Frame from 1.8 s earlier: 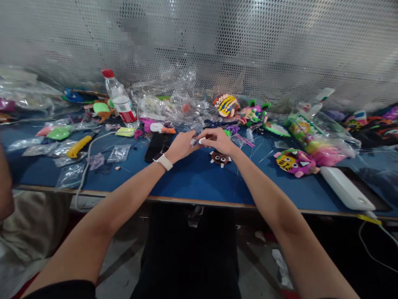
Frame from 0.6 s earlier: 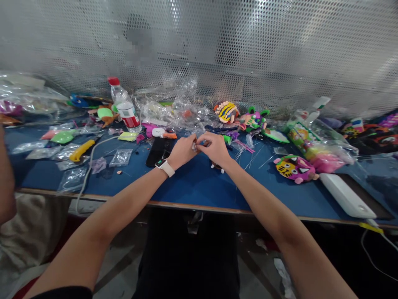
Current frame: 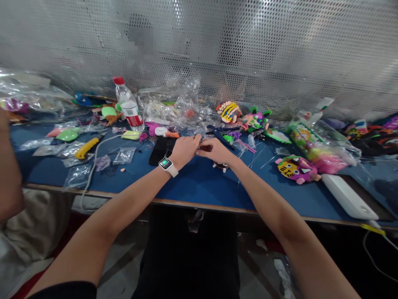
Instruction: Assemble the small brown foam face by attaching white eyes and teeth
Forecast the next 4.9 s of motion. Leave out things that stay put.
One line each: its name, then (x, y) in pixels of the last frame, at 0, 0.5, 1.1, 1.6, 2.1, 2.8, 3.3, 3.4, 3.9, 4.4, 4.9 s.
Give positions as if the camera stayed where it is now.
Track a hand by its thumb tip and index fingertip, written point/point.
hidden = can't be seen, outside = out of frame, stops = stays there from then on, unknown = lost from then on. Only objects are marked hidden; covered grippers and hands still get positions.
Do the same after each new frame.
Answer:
black foam clay in clear wrapper: hidden hidden (182, 154) hidden hidden hidden (199, 143) (199, 143) (201, 145) (196, 142) (192, 144)
left hand: (194, 144)/(197, 142) (199, 147)/(198, 137) (182, 158)/(182, 154) (199, 144)/(204, 139) (199, 147)/(206, 138) (204, 150)/(204, 138) (205, 147)/(202, 137) (205, 148)/(203, 137) (206, 153)/(205, 142) (201, 148)/(200, 138) (194, 149)/(193, 141)
right hand: (196, 152)/(197, 154) (199, 140)/(202, 143) (202, 141)/(202, 139) (199, 144)/(198, 146) (202, 139)/(206, 144) (202, 138)/(205, 143) (205, 140)/(206, 139) (205, 142)/(205, 140) (204, 147)/(207, 149) (216, 128)/(217, 129) (209, 134)/(210, 132)

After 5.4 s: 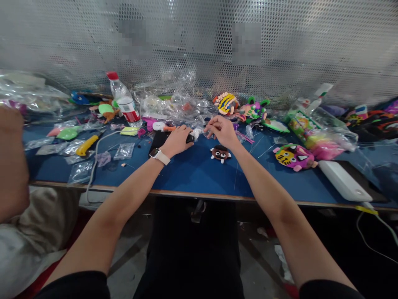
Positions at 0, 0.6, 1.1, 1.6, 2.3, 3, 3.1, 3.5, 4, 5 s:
black foam clay in clear wrapper: (190, 138) (185, 139) (185, 139) (185, 139) (185, 139) (185, 139) (185, 139) (185, 139) (189, 139) (198, 138)
left hand: (192, 143)/(193, 132) (208, 149)/(211, 144) (208, 148)/(210, 144) (207, 148)/(210, 142) (210, 149)/(212, 145) (209, 148)/(211, 147) (209, 148)/(211, 147) (209, 148)/(211, 146) (201, 142)/(202, 136) (205, 143)/(204, 130)
right hand: (205, 124)/(209, 126) (214, 143)/(214, 148) (226, 161)/(223, 163) (225, 164)/(220, 166) (224, 163)/(223, 165) (226, 163)/(220, 163) (225, 163)/(220, 163) (223, 162)/(221, 163) (228, 159)/(224, 159) (206, 136)/(205, 138)

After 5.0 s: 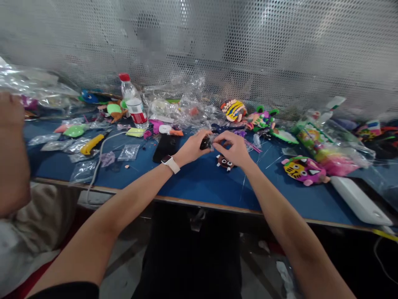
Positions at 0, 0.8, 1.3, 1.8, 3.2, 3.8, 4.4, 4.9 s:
left hand: (212, 148)/(212, 135) (212, 150)/(212, 135) (212, 149)/(211, 133) (211, 152)/(215, 139) (210, 150)/(213, 136) (211, 150)/(213, 135) (210, 141)/(208, 133) (210, 138)/(211, 138)

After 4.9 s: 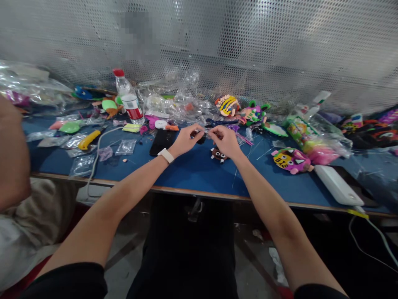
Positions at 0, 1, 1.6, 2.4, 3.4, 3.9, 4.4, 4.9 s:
black foam clay in clear wrapper: (200, 137) (202, 141) (203, 140) (190, 134) stops
left hand: (204, 132)/(204, 133) (204, 136)/(203, 138) (202, 132)/(200, 136) (190, 125)/(190, 126) (184, 127)/(188, 123) (207, 137)/(208, 135) (208, 139)/(208, 140) (212, 156)/(215, 157)
right hand: (207, 132)/(209, 135) (207, 137)/(207, 139) (209, 134)/(208, 136) (213, 131)/(209, 130) (207, 138)/(204, 140) (207, 133)/(209, 132) (205, 140)/(209, 134) (217, 124)/(220, 124)

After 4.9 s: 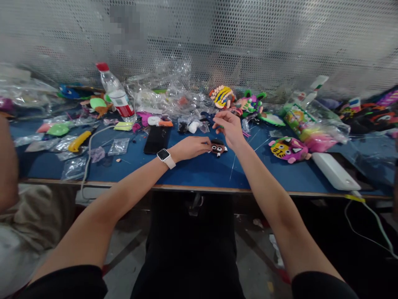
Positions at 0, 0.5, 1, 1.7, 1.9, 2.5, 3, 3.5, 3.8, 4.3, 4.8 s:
small brown foam face: (218, 149) (218, 149) (218, 149) (218, 148) (217, 148) (216, 147) (217, 142) (215, 141) (213, 140) stops
left hand: (208, 151)/(211, 151) (205, 152)/(208, 154) (207, 152)/(209, 154) (209, 152)/(210, 152) (208, 153)/(207, 150) (207, 153)/(204, 152) (208, 150)/(206, 147) (207, 149)/(204, 146) (197, 140)/(202, 137) (195, 137)/(201, 137) (195, 136)/(202, 135)
right hand: (211, 117)/(215, 117) (210, 118)/(214, 119) (209, 119)/(213, 120) (209, 118)/(213, 120) (210, 132)/(212, 132) (210, 142)/(213, 142) (212, 138)/(214, 130) (209, 138)/(212, 131) (208, 138)/(210, 132) (205, 135)/(204, 130) (209, 124)/(206, 129)

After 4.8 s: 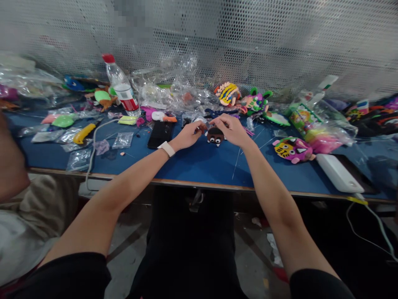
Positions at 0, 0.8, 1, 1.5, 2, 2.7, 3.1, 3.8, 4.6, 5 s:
small brown foam face: (215, 136) (216, 134) (216, 135) (215, 136) (215, 136) (216, 126) (246, 112) (266, 110) (250, 112) (249, 112)
right hand: (214, 120)/(210, 125) (220, 111)/(215, 126) (220, 112)/(216, 127) (211, 124)/(216, 128) (212, 123)/(213, 126) (220, 113)/(222, 117) (250, 99)/(251, 102) (265, 101)/(268, 100) (250, 101)/(252, 101) (249, 102)/(251, 105)

